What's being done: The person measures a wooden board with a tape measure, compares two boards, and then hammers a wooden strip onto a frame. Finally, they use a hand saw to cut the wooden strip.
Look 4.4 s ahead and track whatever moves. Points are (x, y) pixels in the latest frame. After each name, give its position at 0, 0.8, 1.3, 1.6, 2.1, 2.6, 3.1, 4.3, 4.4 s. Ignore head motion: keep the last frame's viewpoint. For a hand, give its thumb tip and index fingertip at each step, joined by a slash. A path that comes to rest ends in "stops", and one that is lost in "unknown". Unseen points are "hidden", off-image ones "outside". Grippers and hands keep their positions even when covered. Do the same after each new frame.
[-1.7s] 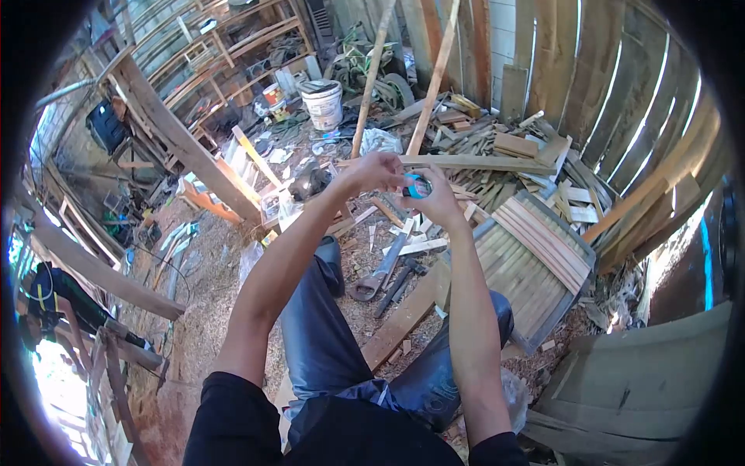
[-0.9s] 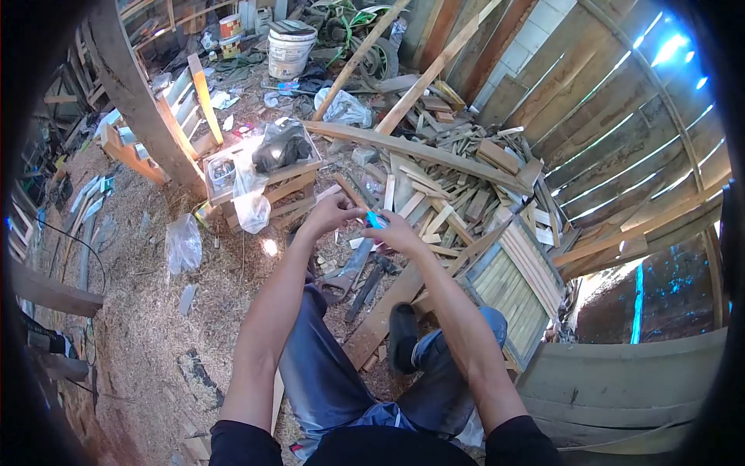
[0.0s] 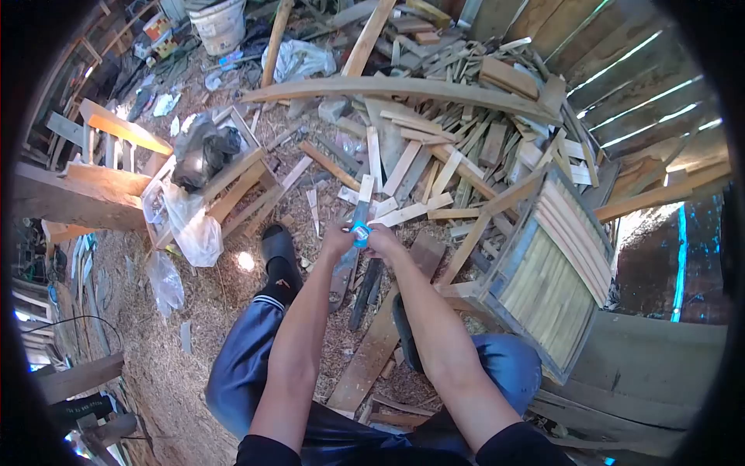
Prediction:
blue and pink tape measure: (361, 234) (367, 253) stops
long pale wooden board: (412, 211) (415, 208) (424, 189) (392, 148) (358, 177) (364, 168) (331, 108) (415, 132) (418, 120)
medium pale wooden board: (402, 168) (402, 168) (402, 168) (402, 168) (404, 164) (407, 162) (410, 119) (438, 85) (422, 89)
left hand: (354, 235)/(351, 227) (398, 217)/(391, 206) (400, 216)/(397, 203) (394, 154)/(397, 162) (359, 177)/(357, 178) (373, 175)/(370, 169) (329, 133)/(339, 121) (416, 135)/(411, 104) (415, 130)/(410, 100)
right hand: (361, 235)/(360, 228) (434, 198)/(433, 196) (443, 191)/(447, 188) (443, 192)/(447, 187) (395, 187)/(418, 174) (407, 183)/(402, 175) (427, 151)/(419, 146) (441, 139)/(431, 143) (438, 140)/(430, 145)

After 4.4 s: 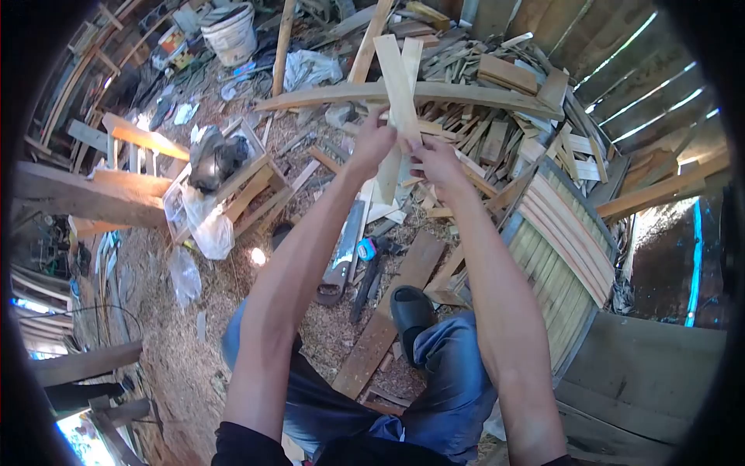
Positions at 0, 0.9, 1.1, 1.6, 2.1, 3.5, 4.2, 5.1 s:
long pale wooden board: (399, 122) (337, 123) (333, 136) (393, 166) (421, 141) (418, 152) stops
medium pale wooden board: (398, 93) (305, 113) (294, 127) (379, 156) (406, 143) stops
long pale wooden slat: (366, 187) (366, 187) (366, 187) (366, 187) (359, 222) stops
left hand: (392, 132)/(389, 105) (326, 135)/(328, 116) (320, 141)/(324, 136) (373, 171)/(374, 166) (365, 185)/(361, 184) (415, 104)/(416, 134) (174, 124)/(179, 137) (204, 410)/(208, 395)
right hand: (412, 140)/(406, 144) (326, 148)/(322, 147) (318, 154)/(316, 157) (374, 177)/(385, 187) (403, 191)/(424, 184) (522, 415)/(510, 414) outside outside

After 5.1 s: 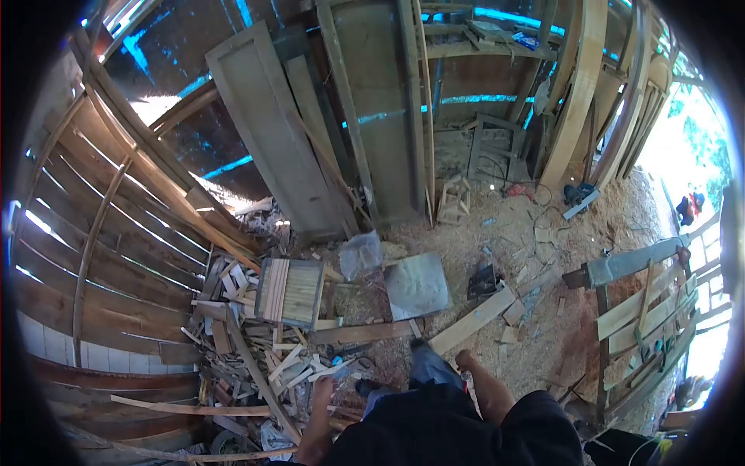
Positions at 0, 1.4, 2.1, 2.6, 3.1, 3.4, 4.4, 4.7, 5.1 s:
thin pinkish wooden strip: (329, 408) (329, 408) (329, 408) (329, 408) (329, 408) (329, 408) (323, 408) (323, 407) (314, 396)
left hand: (331, 374)/(334, 375) (309, 418)/(314, 419) (337, 394)/(341, 394) (323, 371)/(325, 377) (322, 378)/(323, 381) (321, 391)/(323, 392) (329, 401)/(328, 407) (329, 406)/(328, 409) (308, 383)/(306, 383)
right hand: (451, 370)/(457, 368) (334, 367)/(337, 366) (327, 346)/(331, 344) (315, 368)/(312, 369) (322, 362)/(319, 364) (324, 359)/(321, 360) (318, 377)/(317, 376) (312, 374)/(313, 372) (312, 374)/(312, 372)

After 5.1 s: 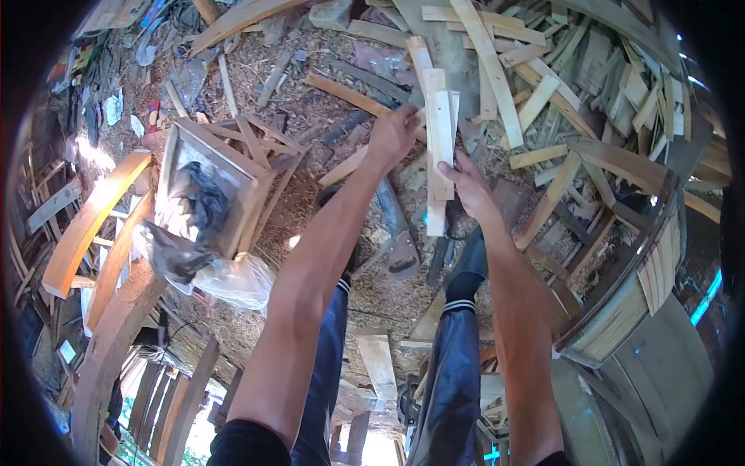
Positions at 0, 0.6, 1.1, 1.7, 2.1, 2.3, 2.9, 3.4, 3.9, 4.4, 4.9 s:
long pale wooden board: (492, 68) (492, 68) (492, 68) (492, 68) (492, 68) (492, 68) (492, 68) (492, 68) (492, 68) (521, 64) (592, 27)
long pale wooden slat: (438, 154) (480, 130) (481, 140) (509, 152) (600, 133) (646, 103) (632, 103) stops
short pale wooden board: (443, 142) (492, 113) (491, 125) (534, 131) (632, 114) (678, 93) (614, 79) stops
orange-brown wooden strip: (363, 103) (381, 112) (380, 108) (500, 124) (613, 125) (662, 97) (468, 105) (498, 100) (507, 104) (505, 104) (515, 28)
short yellowish wooden strip: (539, 155) (539, 155) (539, 155) (539, 155) (539, 155) (539, 155) (539, 155) (553, 150) (546, 102) (547, 110) hidden
left hand: (411, 124)/(412, 113) (402, 101)/(399, 109) (365, 81)/(371, 82) (520, 95)/(518, 110) (636, 98)/(619, 99) (682, 84)/(668, 79) (505, 87)/(483, 92) (522, 91)/(502, 94) (529, 108)/(516, 97) (530, 106)/(522, 107) (545, 38)/(524, 22)
right hand: (439, 164)/(439, 147) (488, 129)/(491, 116) (494, 135)/(489, 125) (536, 152)/(530, 133) (638, 134)/(634, 125) (683, 110)/(687, 115) (529, 155)/(528, 162) (536, 148)/(534, 154) (537, 121)/(540, 131) (520, 112)/(525, 107) (576, 77)/(570, 81)

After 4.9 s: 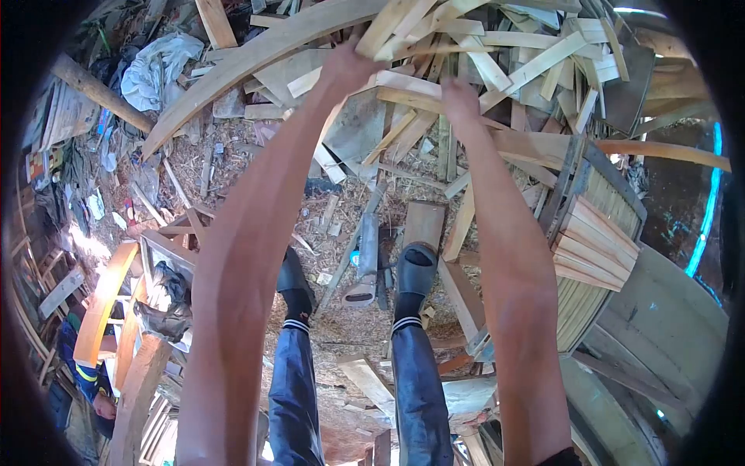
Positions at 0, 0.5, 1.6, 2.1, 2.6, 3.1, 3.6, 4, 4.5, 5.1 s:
long pale wooden board: (425, 23) (453, 36) hidden hidden hidden hidden hidden hidden hidden hidden
orange-brown wooden strip: (355, 68) (333, 149) (294, 244) (316, 311) (322, 295) (306, 298) (303, 275) (308, 277) (329, 270) (364, 300)
black-handled hammer: (383, 283) (383, 283) (383, 283) (383, 283) (383, 283) (365, 275) (369, 286) (374, 330) (362, 329) (417, 367)
hand saw: (367, 260) (367, 260) (367, 260) (367, 260) (367, 260) (367, 260) (323, 241) (323, 243) (365, 238) (401, 255)
left hand: (386, 62)/(367, 54) (314, 103)/(329, 114) (284, 231)/(290, 229) (322, 320)/(327, 305) (341, 293)/(334, 288) (320, 282)/(322, 297) (328, 272)/(310, 260) (329, 276)/(308, 271) (347, 285)/(339, 269) (392, 297)/(384, 280)
right hand: (443, 80)/(443, 85) (389, 211)/(391, 204) (350, 284)/(353, 294) (380, 321)/(371, 328) (376, 295)/(382, 288) (352, 296)/(374, 285) (363, 280)/(370, 279) (366, 330)/(367, 332) (347, 328)/(352, 327) (395, 360)/(397, 360)

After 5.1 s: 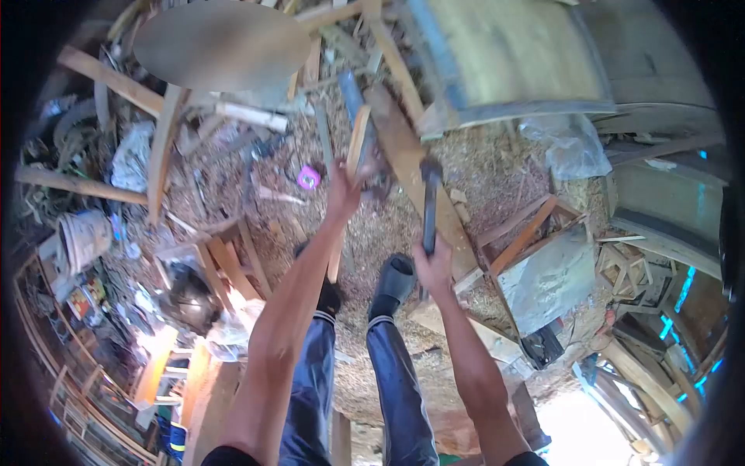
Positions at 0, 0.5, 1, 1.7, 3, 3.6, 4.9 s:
orange-brown wooden strip: (347, 195) (502, 87) (540, 72) (532, 78) (530, 73) stops
black-handled hammer: (430, 218) (672, 231) (701, 124) (685, 89) hidden hidden (676, 95)
hand saw: (362, 137) hidden hidden hidden hidden hidden outside
left hand: (365, 168)/(352, 162) (589, 90)/(581, 57) (611, 51)/(598, 27) (601, 56)/(593, 31) (597, 48)/(589, 26) (603, 50)/(591, 27) (598, 46)/(573, 39)
right hand: (418, 241)/(423, 241) (622, 257)/(627, 247) (676, 117)/(673, 121) (661, 79)/(654, 87) (669, 81)/(665, 88) (677, 83)/(673, 82) (639, 79)/(622, 101)

